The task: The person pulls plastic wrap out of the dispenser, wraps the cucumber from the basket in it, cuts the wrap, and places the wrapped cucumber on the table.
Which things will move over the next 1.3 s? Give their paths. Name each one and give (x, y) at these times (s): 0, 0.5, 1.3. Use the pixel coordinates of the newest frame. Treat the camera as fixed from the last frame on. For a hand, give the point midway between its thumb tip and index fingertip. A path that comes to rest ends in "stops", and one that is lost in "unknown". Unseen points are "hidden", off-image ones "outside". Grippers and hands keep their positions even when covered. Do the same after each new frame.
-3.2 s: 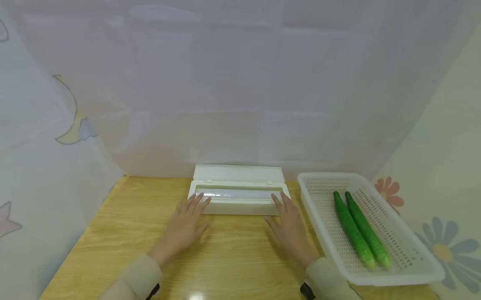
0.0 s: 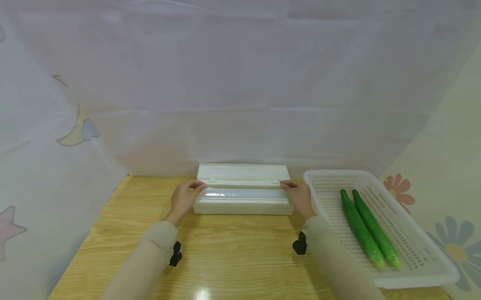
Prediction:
left hand: (210, 186) (209, 181) (208, 174)
right hand: (287, 185) (287, 180) (289, 175)

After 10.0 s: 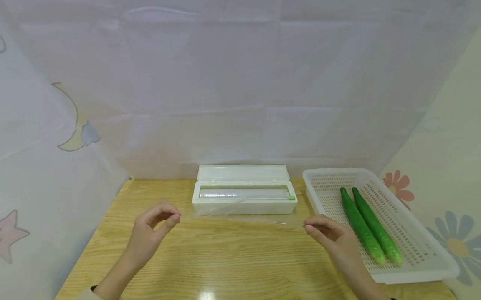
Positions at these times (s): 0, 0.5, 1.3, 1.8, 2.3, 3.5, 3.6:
clear plastic wrap: (243, 212) (244, 225) (245, 235) (246, 238) (245, 244) stops
left hand: (183, 218) (189, 243) (205, 260) (204, 271) (202, 279) (189, 228) (187, 225)
right hand: (311, 226) (307, 246) (298, 262) (296, 272) (296, 278) (315, 217) (319, 210)

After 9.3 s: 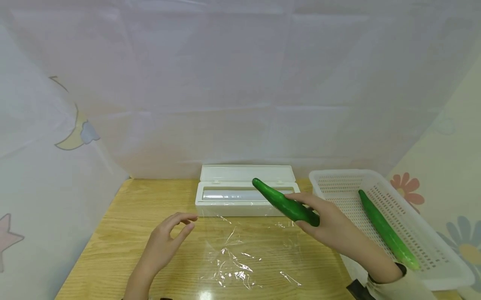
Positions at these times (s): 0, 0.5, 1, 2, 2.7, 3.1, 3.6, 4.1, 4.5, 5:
green cucumber: (296, 212) (273, 219) (259, 231) (252, 249) stops
left hand: (199, 223) (195, 221) (196, 222) (198, 223) (201, 224) (211, 228) (212, 257) (209, 287) (204, 291) (205, 288)
right hand: (297, 213) (274, 222) (260, 234) (247, 253) (245, 256) (247, 252) (271, 257) (301, 277) (308, 289) (308, 284)

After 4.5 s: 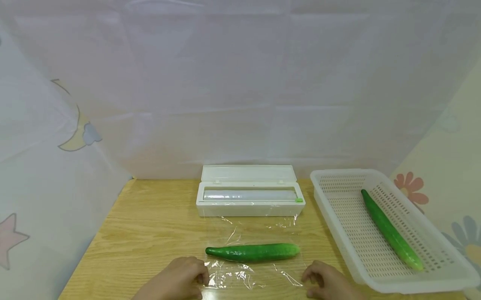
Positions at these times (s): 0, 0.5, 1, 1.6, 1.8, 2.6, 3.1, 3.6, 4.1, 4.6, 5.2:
clear plastic wrap: (253, 249) (253, 247) (252, 238) (252, 237) (252, 238) (251, 235) (252, 235) (251, 233) (251, 232) (251, 230) (251, 228)
green cucumber: (253, 253) (253, 253) (253, 253) (253, 253) (253, 253) (252, 250) (253, 251) (252, 247) (252, 247) (252, 242) (251, 238)
left hand: (205, 292) (205, 288) (209, 263) (214, 249) (215, 248) (217, 254) (217, 253) (216, 250) (220, 253) (220, 248) (222, 247)
right hand: (309, 290) (310, 285) (308, 260) (302, 244) (302, 244) (295, 249) (296, 250) (294, 244) (293, 242) (291, 241) (289, 242)

